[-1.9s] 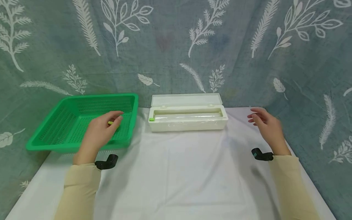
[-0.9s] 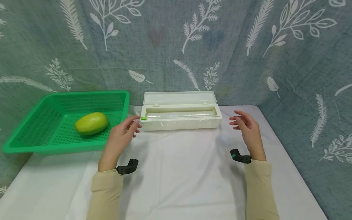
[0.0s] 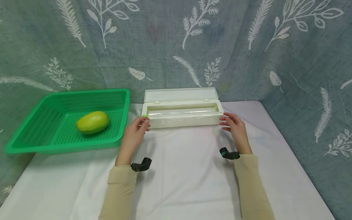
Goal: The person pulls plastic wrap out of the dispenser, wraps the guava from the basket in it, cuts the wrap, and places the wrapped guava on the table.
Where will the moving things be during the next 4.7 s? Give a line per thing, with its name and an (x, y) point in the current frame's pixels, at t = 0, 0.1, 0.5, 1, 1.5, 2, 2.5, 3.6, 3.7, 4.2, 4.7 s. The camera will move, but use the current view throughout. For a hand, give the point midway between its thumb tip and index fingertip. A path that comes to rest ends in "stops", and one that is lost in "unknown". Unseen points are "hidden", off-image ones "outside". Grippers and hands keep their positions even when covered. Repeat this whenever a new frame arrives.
left hand: (143, 119) (142, 120) (142, 123) (144, 123) (143, 122) (149, 121) (151, 122) (147, 122) stops
right hand: (219, 115) (218, 115) (218, 117) (212, 118) (209, 117) (209, 116) (208, 116) (210, 118) stops

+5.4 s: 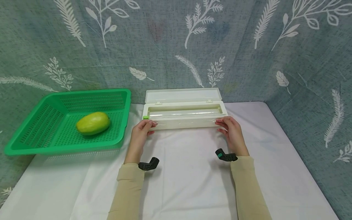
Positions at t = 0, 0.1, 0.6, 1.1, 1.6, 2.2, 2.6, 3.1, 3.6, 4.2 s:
left hand: (147, 122) (147, 122) (147, 122) (147, 125) (146, 126) (146, 125) (145, 127) (143, 122) (144, 119) (142, 116)
right hand: (215, 118) (215, 118) (216, 119) (215, 119) (216, 119) (216, 119) (219, 122) (221, 120) (222, 117) (223, 114)

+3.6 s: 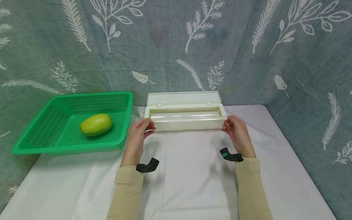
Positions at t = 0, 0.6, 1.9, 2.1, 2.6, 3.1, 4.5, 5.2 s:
left hand: (145, 121) (144, 118) (142, 117) (142, 117) (142, 116) (140, 116) (139, 117) (137, 117)
right hand: (221, 118) (222, 116) (225, 114) (225, 114) (228, 113) (229, 113) (231, 113) (234, 113)

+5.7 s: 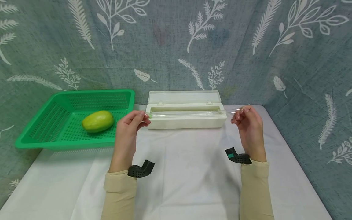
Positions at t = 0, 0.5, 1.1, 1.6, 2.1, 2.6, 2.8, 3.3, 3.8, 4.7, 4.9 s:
clear plastic wrap: (189, 114) (188, 115) (188, 115) (187, 115) (187, 116) (186, 117) (187, 117) (188, 118) (189, 120) (188, 122) (188, 124)
left hand: (139, 114) (138, 114) (137, 115) (139, 115) (138, 119) (136, 119) (136, 121) (137, 122) (137, 125) (135, 129) (134, 132)
right hand: (235, 111) (236, 111) (238, 112) (239, 112) (238, 114) (240, 115) (239, 116) (242, 116) (244, 116) (246, 119) (247, 121)

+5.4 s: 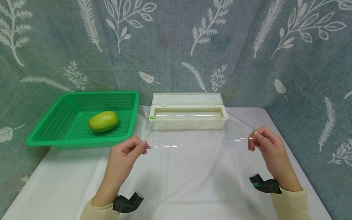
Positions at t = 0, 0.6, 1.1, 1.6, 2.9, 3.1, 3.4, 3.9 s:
clear plastic wrap: (194, 131) (193, 143) (193, 147) (193, 149) stops
left hand: (140, 147) (140, 168) (141, 177) (142, 182) (146, 187) stops
right hand: (247, 138) (244, 158) (241, 167) (235, 175) (230, 182) (229, 182) (229, 182) (226, 182)

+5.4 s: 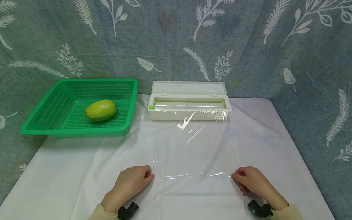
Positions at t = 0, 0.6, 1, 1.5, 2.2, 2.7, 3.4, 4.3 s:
left hand: (144, 178) (144, 178) (144, 179) (144, 180) (144, 177) (139, 165) (117, 143) (106, 130)

